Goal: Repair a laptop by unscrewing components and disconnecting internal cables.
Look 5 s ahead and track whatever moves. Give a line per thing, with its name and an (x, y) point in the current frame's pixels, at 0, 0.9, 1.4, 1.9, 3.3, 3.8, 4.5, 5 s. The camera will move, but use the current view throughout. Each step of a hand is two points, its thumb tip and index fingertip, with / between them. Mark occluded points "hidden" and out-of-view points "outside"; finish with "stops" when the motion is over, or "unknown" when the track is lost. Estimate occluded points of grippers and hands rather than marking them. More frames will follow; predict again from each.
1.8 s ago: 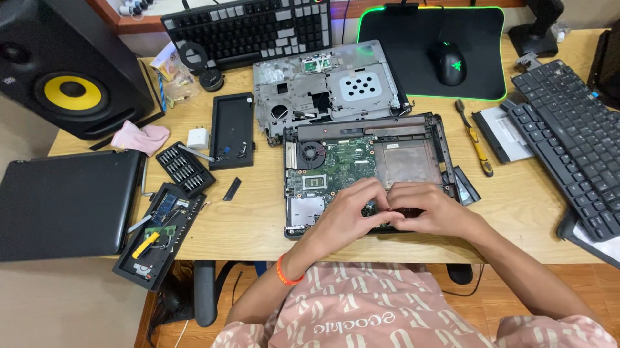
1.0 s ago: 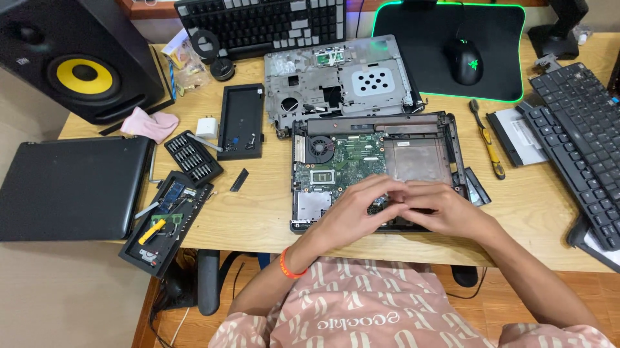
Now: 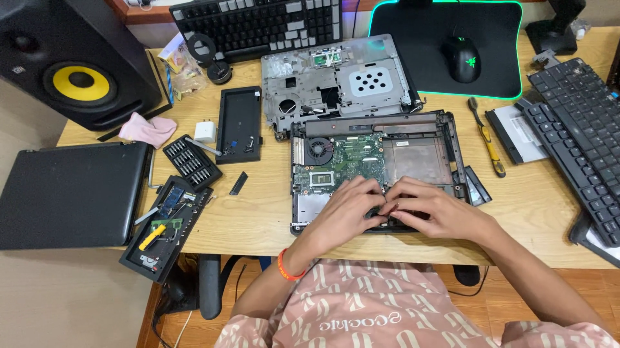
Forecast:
small red precision screwdriver: (407, 210) (409, 202) (412, 201) (413, 201) (412, 184) (411, 187) (406, 141) (402, 140)
left hand: (384, 223)/(385, 209) (389, 221)/(382, 206) (389, 220)/(384, 205) (392, 219)/(384, 206) (231, 94)/(222, 95) (244, 96)/(235, 96) (265, 93)/(266, 94) (321, 138)/(316, 123)
right hand: (395, 218)/(388, 215) (395, 210)/(389, 204) (398, 206)/(394, 204) (399, 205)/(395, 202) (404, 185)/(400, 196) (401, 187)/(399, 198) (400, 142)/(387, 156) (393, 142)/(380, 143)

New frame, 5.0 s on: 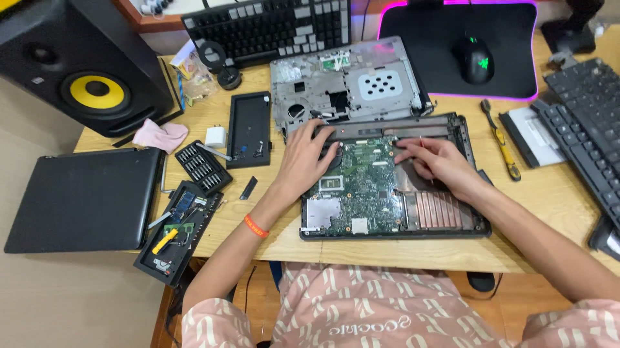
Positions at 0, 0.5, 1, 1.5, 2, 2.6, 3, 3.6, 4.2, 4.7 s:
left hand: (335, 145)/(330, 129) (335, 146)/(330, 139) (309, 138)/(319, 126) (310, 142)/(320, 129) (292, 144)/(308, 146) (295, 147)/(308, 146) (297, 148)/(306, 146) (362, 165)/(359, 144) (399, 193)/(407, 189) (406, 198)/(404, 199)
right hand: (411, 147)/(397, 148) (401, 155)/(394, 148) (401, 148)/(399, 135) (395, 143)/(399, 135) (398, 144)/(407, 139) (394, 152)/(387, 139) (395, 146)/(400, 138) (399, 147)/(406, 140) (407, 148)/(410, 140) (426, 181)/(430, 176)

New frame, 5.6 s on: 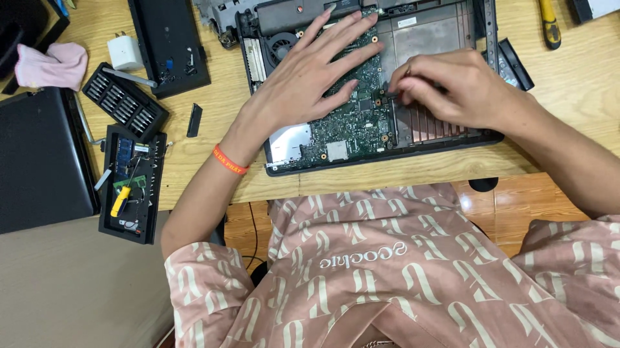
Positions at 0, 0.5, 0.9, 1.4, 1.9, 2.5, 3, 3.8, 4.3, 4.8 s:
small red precision screwdriver: (403, 80) (413, 73) (425, 59) (412, 79) (392, 80) (387, 90) (391, 90) (392, 87) (391, 81) (390, 92)
left hand: (352, 82)/(380, 44) (350, 84)/(379, 46) (348, 87)/(374, 48) (350, 92)/(375, 59) (363, 109)/(377, 84) (366, 92)/(383, 68) (387, 101)/(388, 87) (386, 102)/(392, 92) (389, 102)/(381, 89) (357, 67)/(366, 62)
right hand: (401, 86)/(397, 84) (423, 56)/(409, 70) (423, 69)/(415, 79) (410, 82)/(393, 80) (390, 95)/(385, 94) (385, 106)/(381, 97) (387, 109)/(385, 96) (388, 111)/(384, 97) (387, 106)/(386, 97) (388, 110)/(376, 104)

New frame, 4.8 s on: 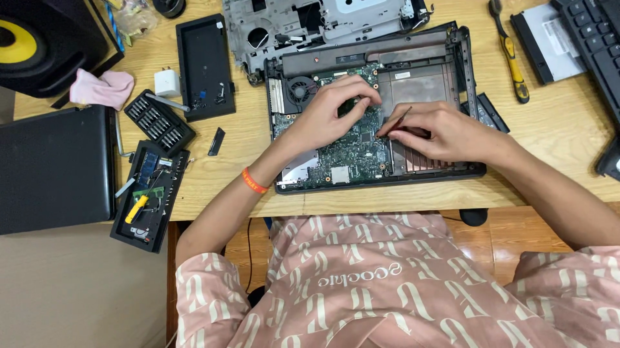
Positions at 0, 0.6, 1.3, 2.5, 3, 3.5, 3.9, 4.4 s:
small red precision screwdriver: (395, 125) (393, 116) (393, 125) (397, 124) (397, 121) (409, 106) (407, 110) (400, 122)
left hand: (368, 102)/(375, 99) (381, 140)/(376, 128) (384, 146)/(383, 131) (385, 144)/(385, 131) (373, 158)/(382, 143) (374, 164)/(382, 146) (370, 150)/(370, 144) (368, 156)/(375, 150)
right hand: (393, 140)/(383, 134) (394, 134)/(393, 120) (394, 140)/(386, 131) (398, 127)/(391, 124) (403, 121)/(397, 120) (415, 100)/(408, 100) (411, 104)/(406, 105) (405, 119)/(402, 121)

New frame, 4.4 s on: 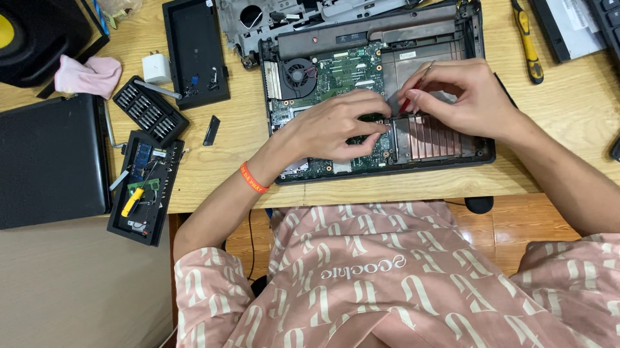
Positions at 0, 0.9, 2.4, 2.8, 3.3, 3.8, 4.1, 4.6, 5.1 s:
small red precision screwdriver: (408, 101) (398, 110) (401, 110) (404, 110) (402, 117) (392, 110) (398, 111) (404, 118) (434, 60)
left hand: (373, 138)/(380, 131) (373, 133)/(371, 128) (399, 120)/(399, 107) (400, 125)/(401, 111) (396, 124)/(400, 113) (388, 105)/(399, 93) (392, 115)/(400, 102) (398, 127)/(399, 115) (314, 47)/(337, 38)
right hand: (413, 97)/(410, 99) (399, 121)/(389, 114) (400, 125)/(399, 116) (405, 128)/(400, 122) (404, 129)/(394, 121) (392, 133)/(387, 122) (394, 128)/(399, 116) (395, 131)/(401, 118) (427, 66)/(420, 69)

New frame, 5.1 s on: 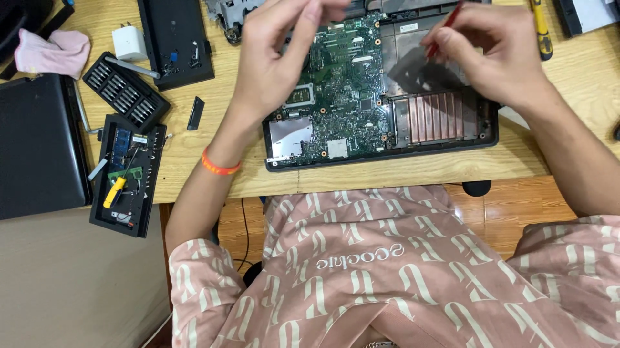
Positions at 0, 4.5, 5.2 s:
open laptop base with green motherboard: (373, 77) (377, 117) (373, 110)
small red precision screwdriver: (445, 29) hidden outside
left hand: (313, 12)/(340, 2) (326, 157)/(334, 145) (321, 188)/(331, 157)
right hand: (437, 36)/(428, 39) outside/(439, 24) outside

